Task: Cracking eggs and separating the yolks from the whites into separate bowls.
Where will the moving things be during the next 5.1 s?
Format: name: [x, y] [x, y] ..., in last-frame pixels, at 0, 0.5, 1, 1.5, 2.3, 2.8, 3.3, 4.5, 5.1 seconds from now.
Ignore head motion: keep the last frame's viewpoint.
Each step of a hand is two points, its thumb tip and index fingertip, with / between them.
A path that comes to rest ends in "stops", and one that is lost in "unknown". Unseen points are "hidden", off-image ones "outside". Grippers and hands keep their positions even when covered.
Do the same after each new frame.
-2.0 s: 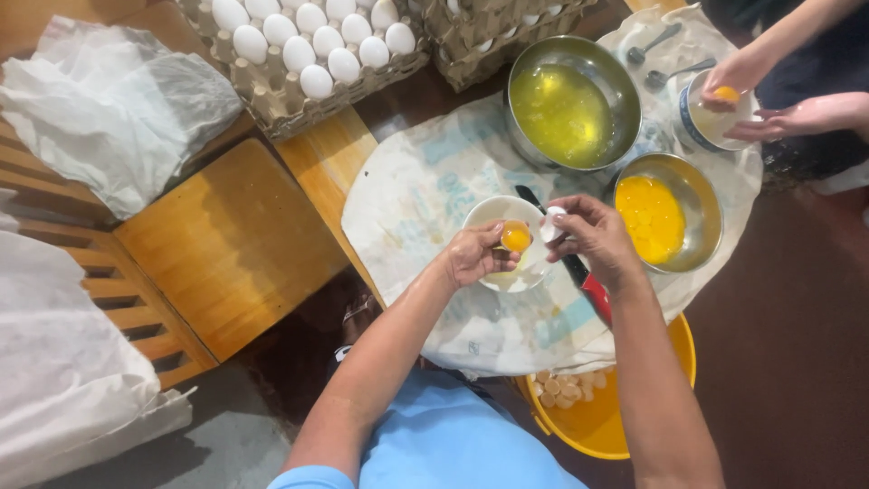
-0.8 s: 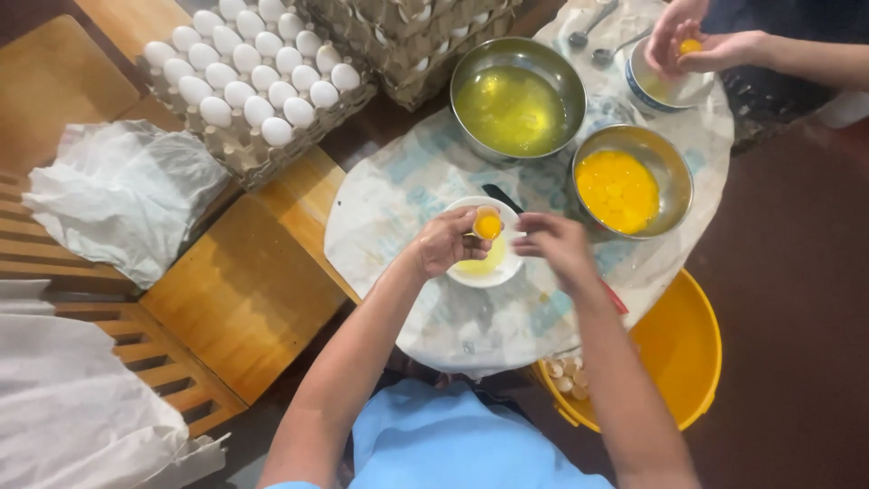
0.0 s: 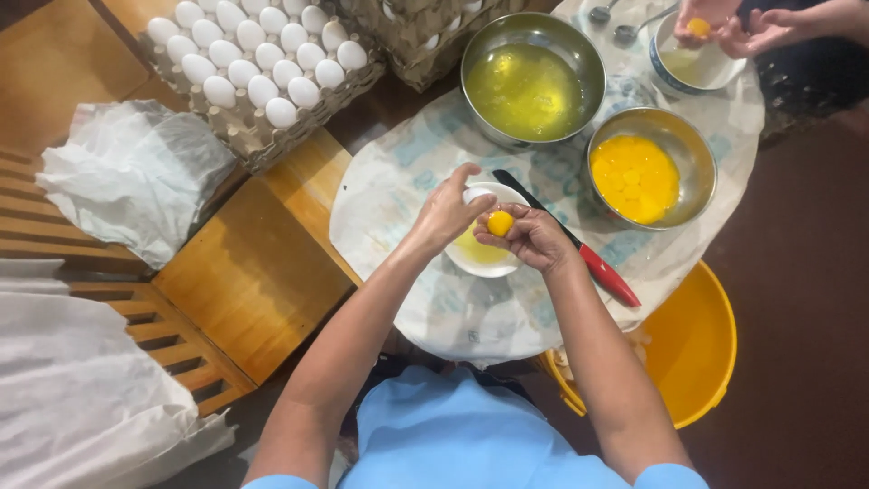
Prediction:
opened white eggshell: [552, 228] [628, 249] [725, 275] hidden hidden hidden hidden hidden hidden
egg yolk: [500, 223] [503, 226] [494, 238] [499, 224] [485, 225] [480, 220] [464, 214] [495, 218] [482, 220]
left hand: [495, 199]/[481, 170] [457, 229]/[465, 204] [719, 288]/[721, 250] [485, 182]/[495, 172] [481, 196]/[501, 208] [475, 191]/[497, 205] [468, 192]/[484, 201] [485, 194]/[492, 200] [482, 194]/[494, 204]
right hand: [506, 240]/[493, 208] [509, 240]/[493, 209] [497, 253]/[484, 222] [502, 242]/[490, 210] [530, 200]/[491, 172] [502, 241]/[484, 193] [515, 206]/[510, 196] [506, 223]/[486, 196] [525, 212]/[494, 192]

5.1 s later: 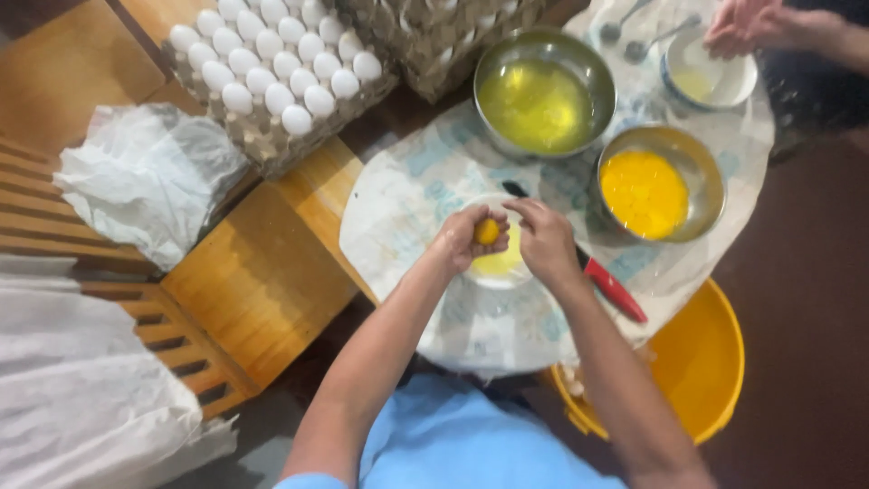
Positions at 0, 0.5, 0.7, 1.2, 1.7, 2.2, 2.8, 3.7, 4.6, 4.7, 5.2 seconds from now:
egg yolk: [486, 232] [502, 237] [511, 227] [494, 221] [498, 225] [501, 225] [504, 226] [513, 239] [513, 236] [514, 234] [591, 192]
left hand: [487, 206]/[499, 217] [498, 201]/[502, 203] [489, 197]/[492, 201] [492, 193]/[508, 205] [515, 202]/[515, 206] [489, 202]/[499, 209] [520, 204]/[524, 203] [469, 213]/[471, 214] stops
right hand: [529, 226]/[500, 206] [506, 248]/[492, 218] [518, 244]/[499, 214] [535, 224]/[509, 190] [514, 195]/[495, 207] [511, 191]/[499, 205] [519, 199]/[494, 207] [527, 211]/[498, 223] [528, 202]/[497, 220] [530, 200]/[497, 218] [622, 161]/[586, 171]

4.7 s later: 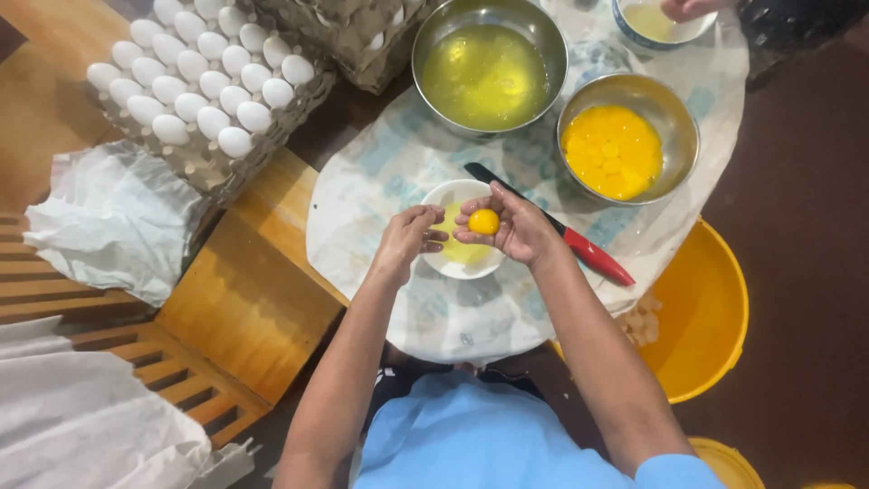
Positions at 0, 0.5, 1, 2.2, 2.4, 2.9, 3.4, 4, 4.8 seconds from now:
small white bowl: [463, 230] [463, 230] [463, 230] [479, 180] [486, 104] [486, 56] [507, 73] [471, 235] [473, 235]
egg yolk: [483, 221] [555, 164] hidden hidden hidden hidden hidden hidden hidden
white egg: hidden hidden hidden hidden hidden hidden outside [474, 195] [481, 217]
left hand: [435, 212]/[439, 211] [435, 213]/[439, 212] [457, 216]/[464, 212] outside outside outside outside [465, 186]/[470, 186] [468, 210]/[479, 213]
right hand: [493, 183]/[464, 208] [582, 125]/[545, 142] [605, 138]/[608, 136] [511, 183]/[523, 172] [522, 118]/[536, 108] [528, 61]/[538, 57] [557, 66]/[560, 59] [503, 219]/[507, 209] [569, 255]/[572, 249]

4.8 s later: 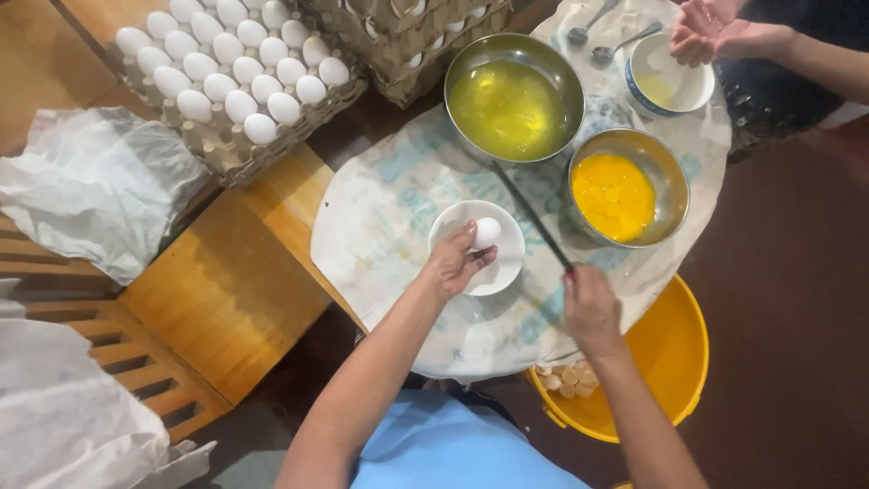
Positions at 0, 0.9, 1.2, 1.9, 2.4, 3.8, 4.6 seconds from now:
egg yolk: hidden hidden hidden hidden hidden [491, 226] [472, 231]
left hand: [475, 224]/[483, 229] [485, 221]/[489, 225] [493, 234]/[490, 228] [488, 230]/[488, 219] [485, 231]/[487, 218] [481, 221]/[494, 207] [464, 226]/[472, 214]
right hand: [566, 278]/[569, 273] [557, 271]/[560, 263] [542, 266]/[556, 253] [481, 247]/[482, 222] [486, 240]/[479, 220] [543, 249]/[533, 188] [504, 246]/[487, 217]

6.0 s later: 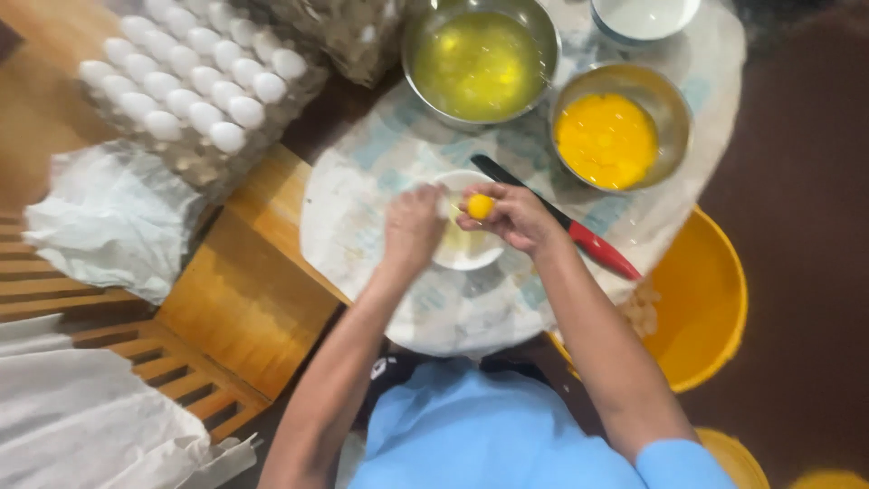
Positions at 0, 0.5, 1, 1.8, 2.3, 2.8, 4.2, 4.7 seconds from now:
white egg: [443, 204] [747, 233] hidden hidden hidden hidden hidden hidden
egg yolk: [479, 206] [472, 219] [477, 208] [457, 212] [469, 213] [476, 199] [470, 217] [463, 205]
left hand: [441, 219]/[441, 186] [744, 259]/[739, 205] [460, 167]/[464, 164] [452, 181]/[472, 195] [471, 186]/[479, 196] [460, 175]/[470, 181] [486, 198]/[482, 196] [457, 176]/[471, 185]
right hand: [488, 218]/[468, 189] [479, 233]/[461, 202] [483, 224]/[462, 194] [488, 177]/[444, 150] [483, 225]/[466, 196] [488, 209]/[463, 183] [478, 174]/[461, 193] [453, 176]/[455, 189]

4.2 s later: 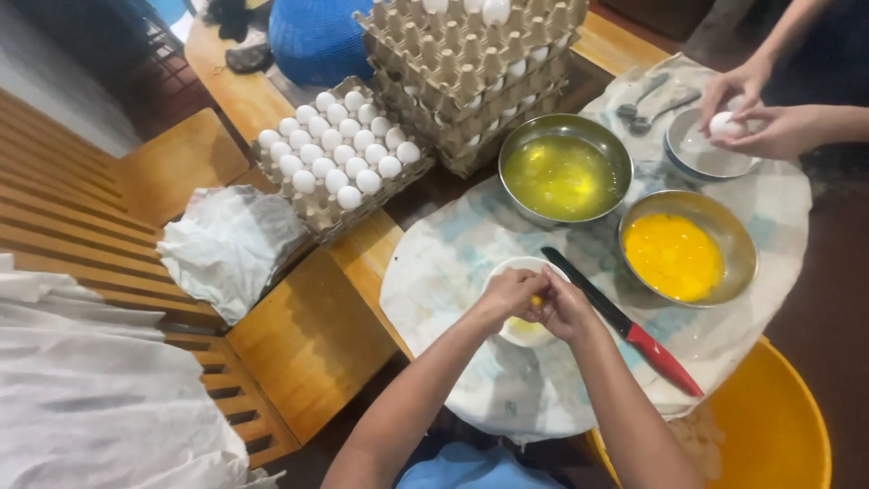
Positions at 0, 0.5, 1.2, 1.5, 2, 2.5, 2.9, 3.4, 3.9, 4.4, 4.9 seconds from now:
red-handled knife with black blade: [615, 318] [615, 318] [615, 318] [615, 318] [615, 318] [615, 318] [615, 318] [621, 336] [624, 331] [598, 305] [570, 307]
egg yolk: [535, 300] [530, 289] [539, 293] [558, 297] [563, 296] [654, 253] hidden hidden hidden hidden hidden
white egg: hidden hidden hidden hidden hidden hidden hidden hidden [507, 150] [541, 277] [534, 284]
left hand: [554, 285]/[549, 283] [529, 263]/[539, 273] [546, 270]/[549, 270] [517, 276]/[517, 276] [523, 274]/[530, 273] [488, 41]/[483, 53] [439, 19]/[434, 19] [463, 3]/outside [495, 136]/[512, 145] [533, 272]/[537, 273] [530, 274]/[536, 279]
right hand: [546, 265]/[529, 278] [528, 261]/[526, 273] [551, 264]/[532, 270] [575, 267]/[547, 279] [579, 269]/[553, 278] [653, 233]/[650, 240] [642, 234]/[636, 244] [638, 361]/[636, 347] [638, 340]/[640, 340] [604, 326]/[615, 323] [579, 325]/[588, 327]

